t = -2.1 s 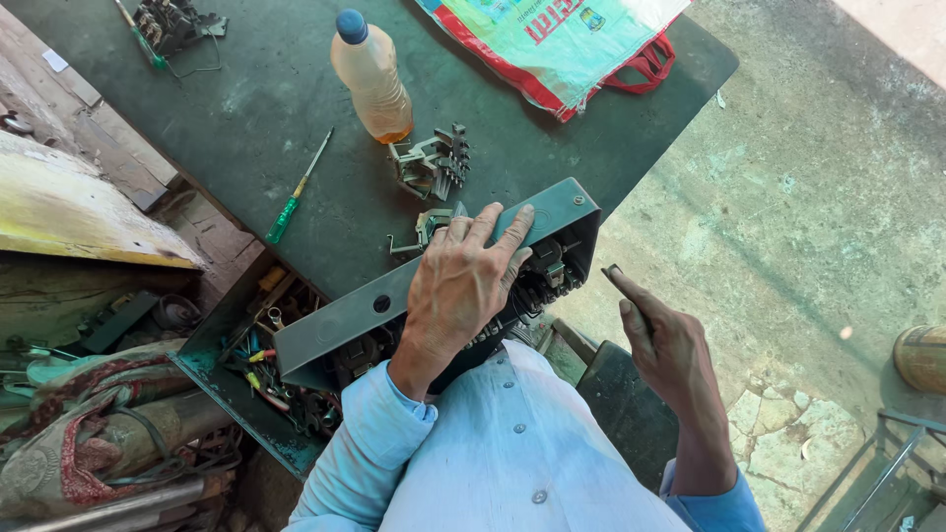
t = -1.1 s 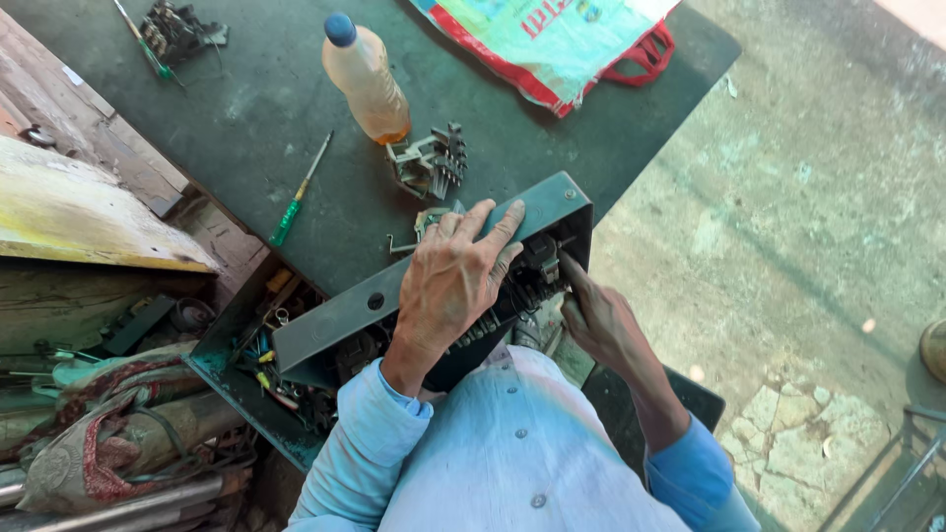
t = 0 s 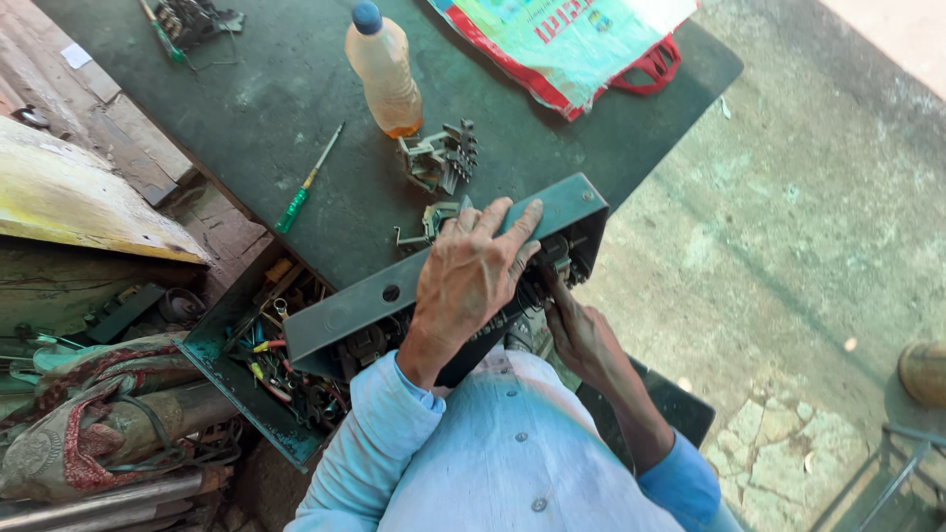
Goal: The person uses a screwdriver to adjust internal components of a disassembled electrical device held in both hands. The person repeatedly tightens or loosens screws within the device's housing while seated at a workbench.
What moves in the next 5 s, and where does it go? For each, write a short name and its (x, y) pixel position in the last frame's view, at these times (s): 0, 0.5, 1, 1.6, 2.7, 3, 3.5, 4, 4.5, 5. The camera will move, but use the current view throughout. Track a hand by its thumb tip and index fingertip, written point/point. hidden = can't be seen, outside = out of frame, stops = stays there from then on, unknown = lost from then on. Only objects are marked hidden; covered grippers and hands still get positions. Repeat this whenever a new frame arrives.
right hand: (547, 297)/(543, 259) (545, 305)/(545, 268) (553, 321)/(556, 273) (548, 304)/(544, 262) (551, 307)/(549, 287) (540, 298)/(537, 271) (548, 312)/(548, 276) (545, 312)/(545, 279) (543, 303)/(541, 280) (541, 300)/(536, 274)

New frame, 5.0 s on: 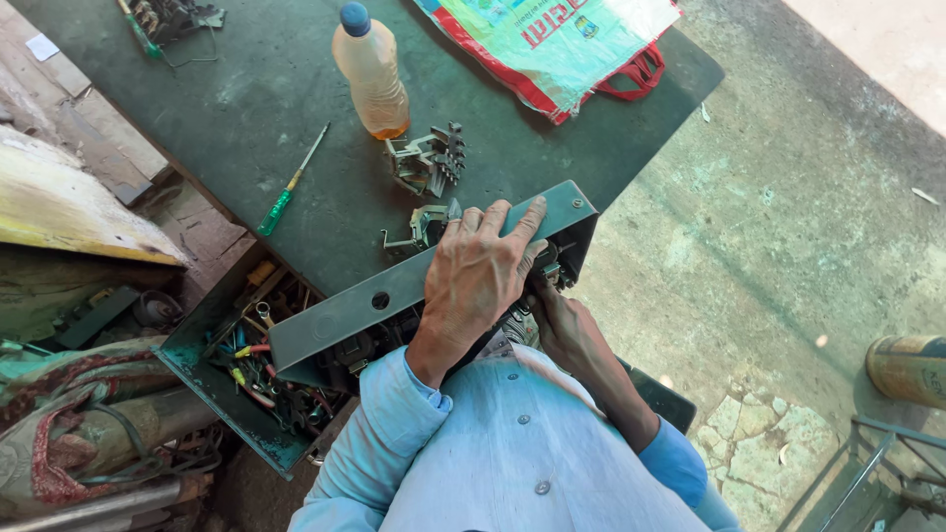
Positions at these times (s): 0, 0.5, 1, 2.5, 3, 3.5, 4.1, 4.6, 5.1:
right hand: (531, 300)/(526, 274) (551, 319)/(549, 287) (543, 313)/(543, 285) (532, 300)/(529, 284) (537, 304)/(537, 285) (536, 303)/(533, 288) (547, 326)/(547, 285) (539, 317)/(540, 282) (532, 307)/(529, 280)

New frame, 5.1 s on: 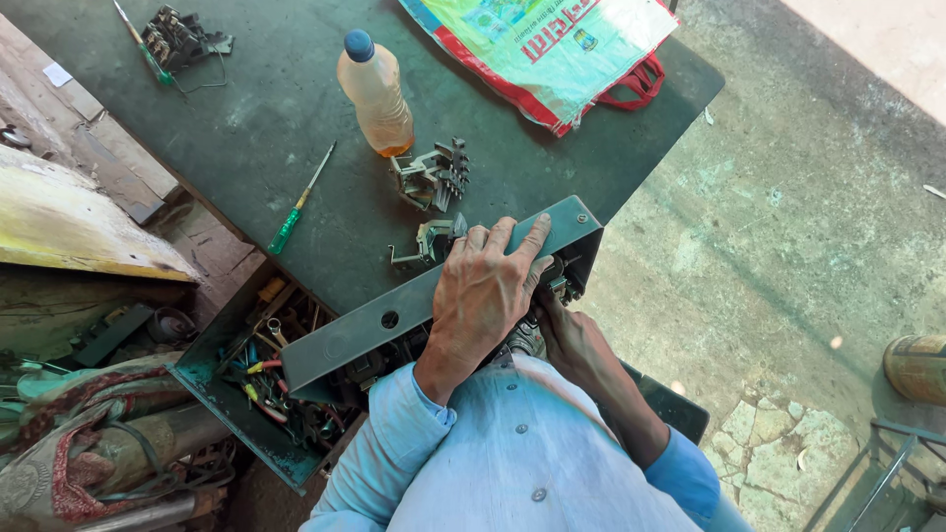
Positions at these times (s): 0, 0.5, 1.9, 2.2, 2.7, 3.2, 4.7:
small thin metal screwdriver: hidden hidden hidden (572, 299) (542, 295) (539, 291) (556, 292)
right hand: (537, 319)/(534, 292) (536, 318)/(532, 296) (551, 337)/(547, 301) (589, 336)/(581, 303) (547, 316)/(544, 295) (538, 307)/(539, 289) (572, 327)/(566, 292)

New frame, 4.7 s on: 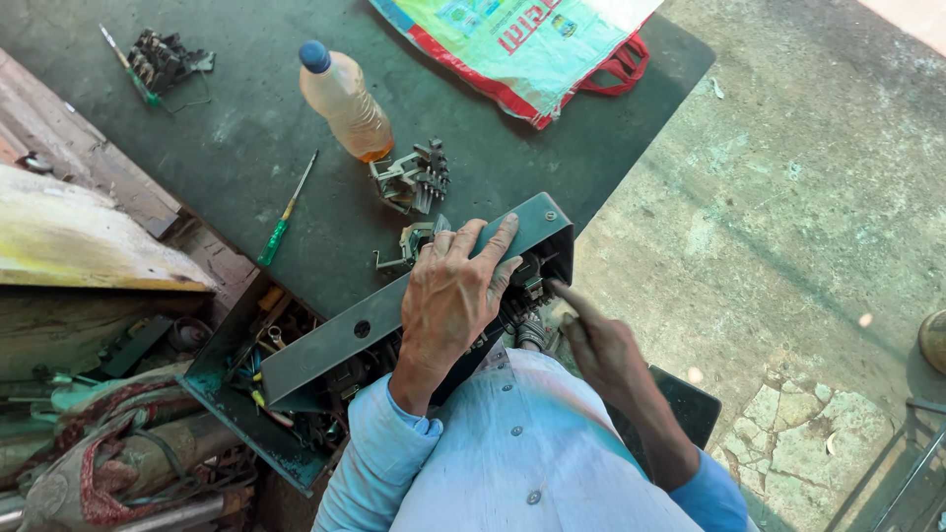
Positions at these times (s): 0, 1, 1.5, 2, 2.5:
right hand: (569, 323)/(563, 287) (534, 307)/(535, 295) (531, 307)/(529, 293) stops

